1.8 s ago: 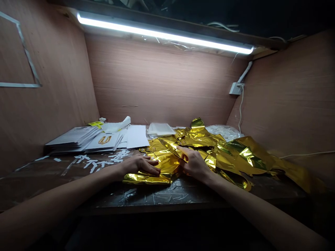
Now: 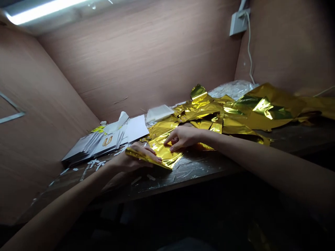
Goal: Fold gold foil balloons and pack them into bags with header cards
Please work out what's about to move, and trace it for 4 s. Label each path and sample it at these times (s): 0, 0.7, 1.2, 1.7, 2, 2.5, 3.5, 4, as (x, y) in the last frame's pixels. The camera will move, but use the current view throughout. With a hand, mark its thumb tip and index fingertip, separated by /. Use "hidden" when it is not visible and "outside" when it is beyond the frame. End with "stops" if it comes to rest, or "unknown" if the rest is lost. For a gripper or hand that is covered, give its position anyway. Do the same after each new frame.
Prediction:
gold foil balloon: (163, 153) (170, 151) (171, 149) (172, 148) (172, 148) (174, 147) (173, 146) (173, 145)
left hand: (153, 165)/(159, 162) (172, 142)/(163, 149) (171, 138)/(170, 140) (170, 138)/(170, 143) (170, 139)/(168, 134) (173, 146)/(176, 148) (176, 154)/(177, 147) (174, 153)/(178, 151)
right hand: (171, 151)/(165, 145) (178, 147)/(165, 129) (177, 147)/(166, 135) (176, 148)/(163, 129) (176, 147)/(163, 131) (176, 145)/(166, 130) (174, 138)/(171, 130) (170, 136)/(171, 128)

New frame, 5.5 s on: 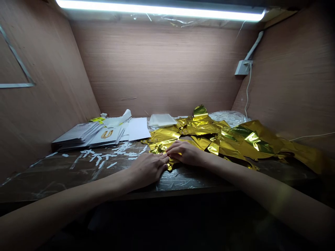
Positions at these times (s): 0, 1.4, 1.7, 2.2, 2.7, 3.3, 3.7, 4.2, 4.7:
gold foil balloon: (167, 155) (164, 152) (162, 147) (164, 144) (166, 143) (175, 140) (169, 156) (162, 150) (163, 148)
white folding header card: (138, 128) (138, 128) (138, 128) (138, 128) (147, 136) (160, 148) stops
left hand: (167, 165)/(171, 166) (164, 160)/(168, 157) (160, 137)/(164, 123) (149, 128)/(151, 122) unknown
right hand: (169, 156)/(166, 159) (165, 154)/(167, 142) (166, 145)/(170, 138) (169, 143)/(175, 137) (172, 142)/(178, 135) (178, 138)/(184, 130) (170, 152)/(168, 147) (167, 150)/(161, 144) (166, 145)/(159, 145)

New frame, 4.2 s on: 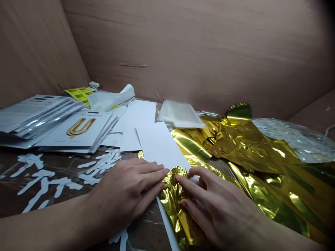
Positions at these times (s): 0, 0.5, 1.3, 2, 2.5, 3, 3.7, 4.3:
gold foil balloon: (179, 206) (180, 198) (183, 197) (191, 206) (196, 206) (195, 208) hidden hidden
white folding header card: (166, 164) (166, 164) (166, 164) (166, 164) (172, 162) (172, 156) (179, 176) (176, 174)
left hand: (165, 184)/(174, 176) (170, 192)/(174, 177) unknown
right hand: (188, 199)/(176, 179) (189, 194)/(172, 184) (192, 198)/(171, 185) (195, 201)/(177, 195) (186, 159)/(177, 138) (187, 158)/(181, 157) (199, 208)/(187, 172) (198, 199)/(173, 157)

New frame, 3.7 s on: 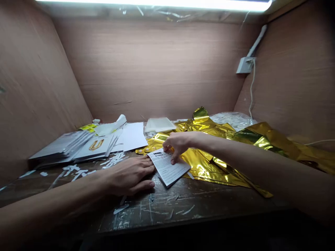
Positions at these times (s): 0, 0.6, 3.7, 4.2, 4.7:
white folding header card: (169, 166) (167, 166) (161, 153) (168, 146) (166, 143)
clear plastic bag: (160, 125) (160, 125) (127, 128) (131, 123) (134, 124)
right hand: (173, 167)/(166, 154) (173, 164)/(156, 147) (174, 151)/(179, 153) (175, 145)/(177, 146) (174, 142)/(178, 144)

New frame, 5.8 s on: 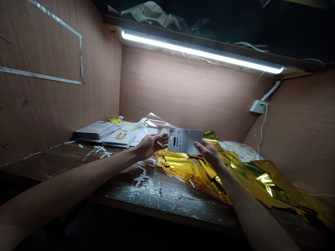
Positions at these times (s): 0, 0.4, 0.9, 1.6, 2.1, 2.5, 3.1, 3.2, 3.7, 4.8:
clear plastic bag: (154, 126) (152, 128) (155, 126) (159, 121) (158, 120) (157, 119) (158, 121) (162, 120) (158, 118) (157, 124)
left hand: (164, 136)/(169, 135) (167, 144)/(167, 137) (170, 143)/(171, 139) (171, 143)/(172, 140) (172, 143)/(169, 143) (171, 143)/(169, 143) (169, 147)/(173, 144) (168, 149)/(173, 143) (166, 136)/(167, 138) (171, 140)/(170, 151)
right hand: (193, 143)/(193, 144) (189, 143)/(189, 146) (185, 146)/(186, 147) (183, 146)/(183, 148) (180, 146)/(179, 149) (180, 147)/(179, 149) (182, 145)/(181, 148) (184, 144)/(184, 147) (187, 146)/(188, 149) (190, 148)/(192, 148)

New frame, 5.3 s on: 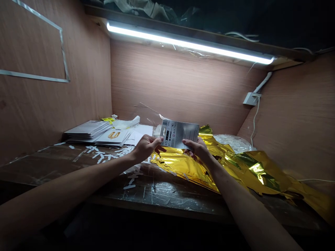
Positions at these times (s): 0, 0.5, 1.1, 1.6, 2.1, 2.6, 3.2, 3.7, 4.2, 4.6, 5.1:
white folding header card: (180, 135) (180, 133) (182, 131) (180, 133) (179, 131) (177, 132) (169, 132) (172, 132) (175, 135) (176, 133) (168, 135)
clear plastic bag: (149, 120) (150, 118) (150, 115) (150, 114) (152, 119) (152, 122) (152, 123) (160, 123) (164, 126) (164, 124) (157, 128)
left hand: (167, 139)/(161, 150) (162, 133)/(162, 145) (165, 135)/(163, 148) (166, 137)/(164, 146) (160, 131)/(160, 142) (167, 138)/(169, 148) (160, 131)/(162, 133) (157, 131)/(159, 130) (158, 130)/(161, 132) (160, 131)/(161, 137) (156, 128)/(156, 126)
right hand: (182, 140)/(185, 142) (183, 138)/(187, 141) (186, 138)/(189, 139) (184, 141)/(184, 142) (180, 141)/(183, 140) (176, 144)/(180, 147) (182, 137)/(182, 141) (183, 136)/(185, 140) (182, 137)/(182, 141) (183, 135)/(183, 136) (179, 139)/(176, 143)

